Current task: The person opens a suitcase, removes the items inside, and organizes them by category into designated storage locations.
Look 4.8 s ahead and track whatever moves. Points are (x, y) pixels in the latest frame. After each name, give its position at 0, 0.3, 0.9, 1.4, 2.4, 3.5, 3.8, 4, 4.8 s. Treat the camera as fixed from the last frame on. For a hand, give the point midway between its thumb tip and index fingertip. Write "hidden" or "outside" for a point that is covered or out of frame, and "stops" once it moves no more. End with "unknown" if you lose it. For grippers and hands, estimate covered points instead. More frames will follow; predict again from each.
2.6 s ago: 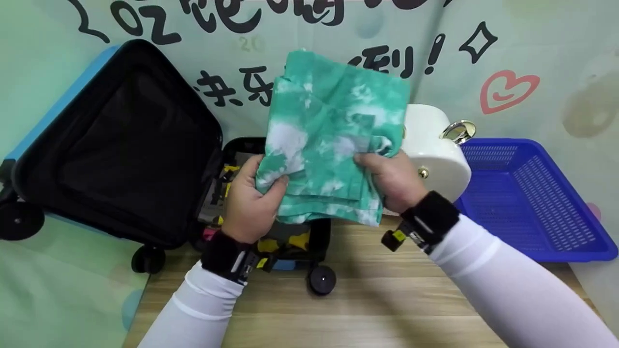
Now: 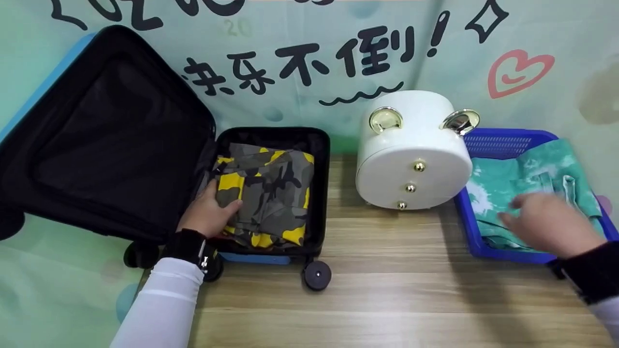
left hand: (225, 181) (227, 180) (228, 181) (219, 182) (227, 195) (216, 190) (225, 200) (223, 197) (211, 183)
right hand: (484, 212) (395, 220) (301, 180) (294, 186) (278, 194) (288, 185) (279, 188) (283, 191) (289, 171)

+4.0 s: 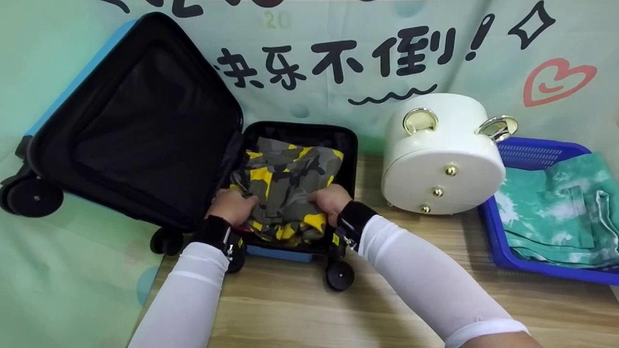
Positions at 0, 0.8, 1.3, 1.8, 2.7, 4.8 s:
gray and yellow camouflage garment: (287, 190) (296, 181) (297, 184) (298, 189) (301, 142) hidden
left hand: (247, 190) (237, 175) (249, 180) (257, 168) (254, 137) (291, 159)
right hand: (308, 187) (318, 168) (324, 173) (330, 183) (352, 149) unknown

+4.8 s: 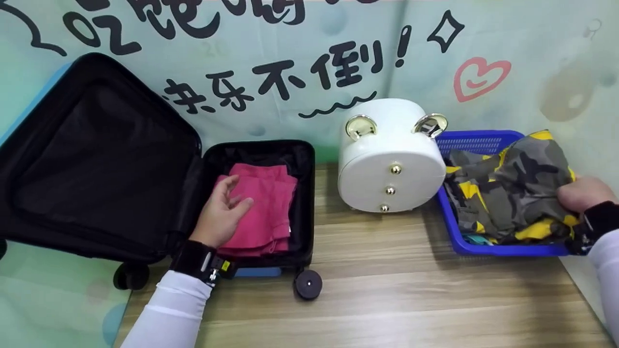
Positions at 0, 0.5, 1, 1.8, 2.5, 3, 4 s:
left hand: (244, 178) (232, 185) (214, 195) (218, 202) (219, 210) (217, 214) (222, 186)

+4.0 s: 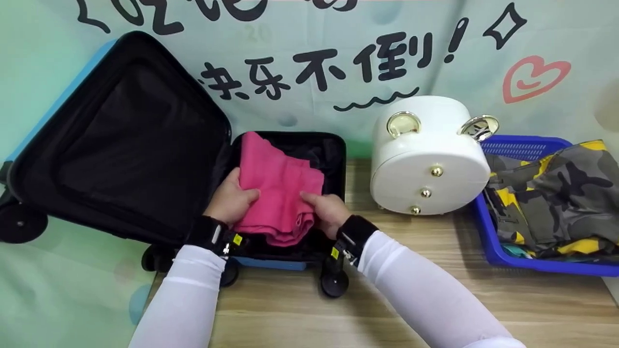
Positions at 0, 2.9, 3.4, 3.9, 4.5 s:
folded pink garment: (278, 191) hidden hidden (550, 192) (544, 193)
left hand: (254, 175) (267, 199) (273, 200) (270, 203) (273, 207)

